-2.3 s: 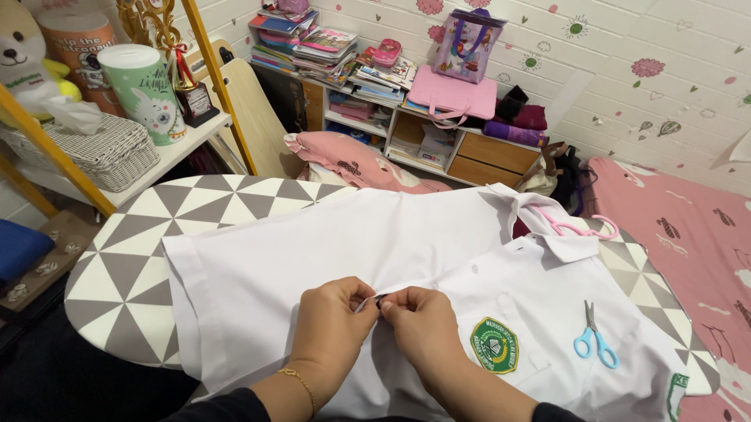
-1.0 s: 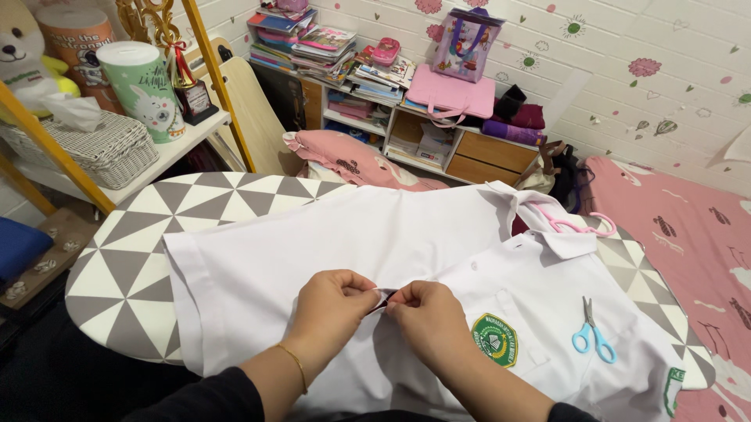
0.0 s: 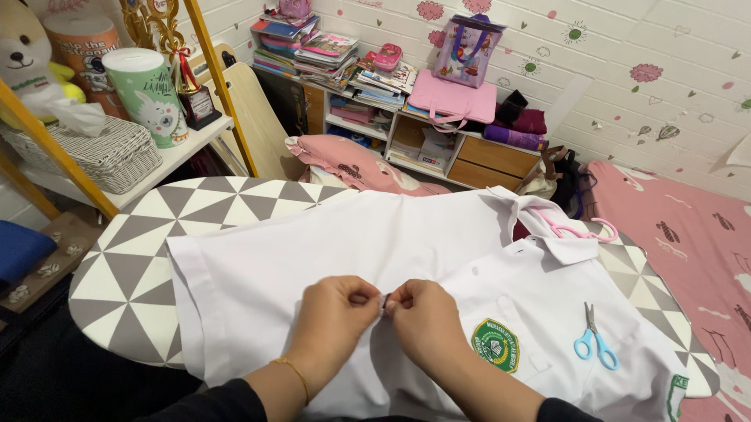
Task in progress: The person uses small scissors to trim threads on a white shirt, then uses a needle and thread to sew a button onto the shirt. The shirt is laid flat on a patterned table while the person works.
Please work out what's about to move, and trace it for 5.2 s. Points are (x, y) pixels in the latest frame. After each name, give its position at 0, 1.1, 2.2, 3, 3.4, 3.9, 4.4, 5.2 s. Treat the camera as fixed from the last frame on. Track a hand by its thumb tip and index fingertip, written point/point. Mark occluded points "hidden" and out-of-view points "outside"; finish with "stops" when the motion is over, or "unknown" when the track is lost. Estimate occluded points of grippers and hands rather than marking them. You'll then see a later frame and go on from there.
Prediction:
sewing needle with white thread: (386, 305) (387, 291) (508, 153) (549, 186) (406, 271) (395, 282) (394, 282) (388, 288)
left hand: (378, 302)/(377, 305) (377, 310)/(375, 308) (384, 301)/(379, 307) (386, 296)/(383, 301) (379, 293)/(377, 297) (382, 299)/(378, 297) (383, 297)/(381, 298) (388, 308)/(390, 293)
right hand: (390, 302)/(394, 308) (385, 285)/(385, 293) (524, 148)/(515, 148) (593, 189)/(581, 193) (424, 273)/(419, 274) (415, 279)/(409, 283) (412, 278)/(407, 283) (416, 285)/(402, 290)

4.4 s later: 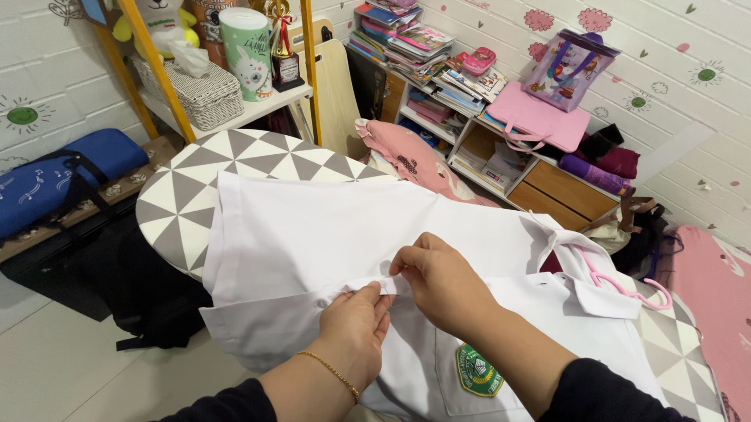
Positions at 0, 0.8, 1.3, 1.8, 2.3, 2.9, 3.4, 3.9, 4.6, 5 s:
white school shirt with green badge: (418, 290) (419, 289) (416, 293) (416, 292) (417, 291) (416, 290) (422, 289) (406, 287) (401, 294) (391, 291)
sewing needle with white thread: (391, 274) (383, 278) (380, 285) (384, 288) (378, 288) (385, 277) (392, 259) (378, 282) stops
left hand: (374, 285)/(374, 286) (374, 296)/(382, 283) (376, 297)/(380, 295) (383, 293)/(379, 292) (376, 286)/(369, 310) (378, 289)/(375, 288) (325, 302)/(317, 290) (312, 303)/(308, 304) (300, 299)/(303, 307) (296, 325)/(299, 337)
right hand: (402, 273)/(396, 277) (404, 281)/(389, 281) (390, 285)/(385, 289) (395, 283)/(388, 288) (381, 293)/(381, 291) (389, 276)/(395, 274) (396, 260)/(396, 261) (318, 315)/(317, 328) (310, 312)/(308, 325) (330, 331)/(318, 346)

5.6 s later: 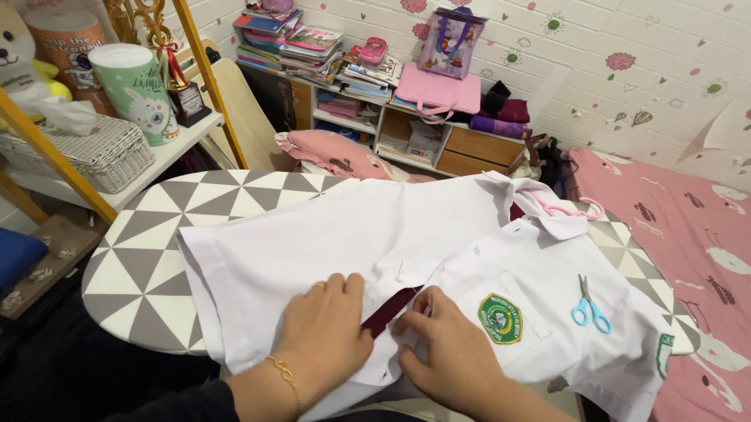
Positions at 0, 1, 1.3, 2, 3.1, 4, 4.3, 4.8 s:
white school shirt with green badge: (422, 272) (427, 272) (421, 262) (422, 265) (421, 260) stops
sewing needle with white thread: (400, 268) (388, 277) (388, 268) (391, 256) (400, 262) (403, 248) (400, 249) (514, 204)
left hand: (364, 332)/(356, 300) (382, 329)/(389, 341) (391, 303)/(387, 298) (343, 305)/(335, 286) (393, 255)/(386, 262) (398, 251)/(384, 263) (398, 252)/(386, 263) (400, 249)/(390, 247)
right hand: (405, 355)/(395, 330) (391, 277)/(394, 284) (393, 263)/(395, 275) (392, 250)/(396, 267) (405, 268)/(407, 260) (417, 240)/(411, 251) (439, 237)/(425, 245) (533, 206)/(521, 205)

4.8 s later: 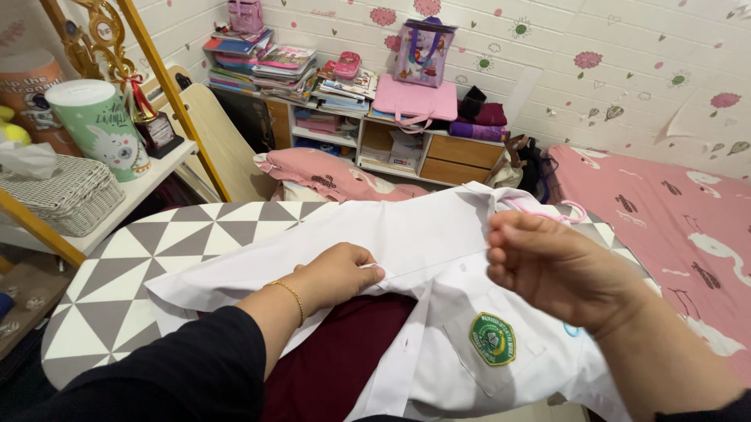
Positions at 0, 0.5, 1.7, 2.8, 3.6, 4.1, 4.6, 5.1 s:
sewing needle with white thread: (492, 225) (434, 264) (384, 290) (383, 287) (381, 313) stops
left hand: (382, 275)/(373, 272) (381, 269)/(379, 270) (379, 283)/(373, 272) (375, 280)/(376, 280) (370, 302)/(374, 301) (368, 306)/(375, 306) stops
right hand: (510, 228)/(499, 227) (462, 264)/(450, 263) (389, 292)/(390, 297) (389, 290)/(386, 292) (384, 318)/(381, 324) stops

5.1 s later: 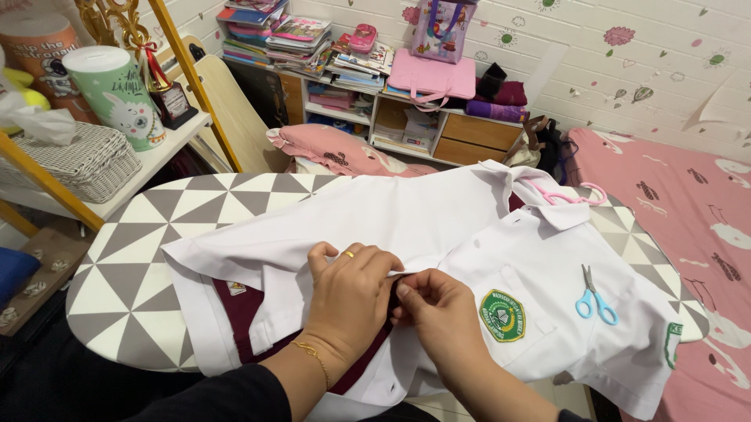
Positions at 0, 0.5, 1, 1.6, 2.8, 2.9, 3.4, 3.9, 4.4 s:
white school shirt with green badge: (420, 260) (420, 259) (418, 259) (419, 259) (426, 260) (430, 263) (427, 260) (429, 258) (435, 261)
sewing needle with white thread: (399, 285) (397, 284) (401, 278) (401, 270) (524, 147) (529, 136) (502, 190) (473, 230) (419, 259)
left hand: (388, 277)/(392, 274) (386, 278)/(391, 273) (386, 275)/(395, 277) (387, 280)/(393, 286) (380, 272)/(387, 276) (379, 278)/(388, 280) (390, 277)/(393, 302) (387, 265)/(393, 277) (393, 263)/(395, 276)
right hand: (401, 286)/(397, 293) (402, 286)/(396, 293) (405, 285)/(403, 292) (407, 284)/(423, 276) (540, 136)/(534, 142) (537, 133)/(530, 142) (516, 187)/(502, 190) (494, 216)/(482, 221) (430, 261)/(424, 262)

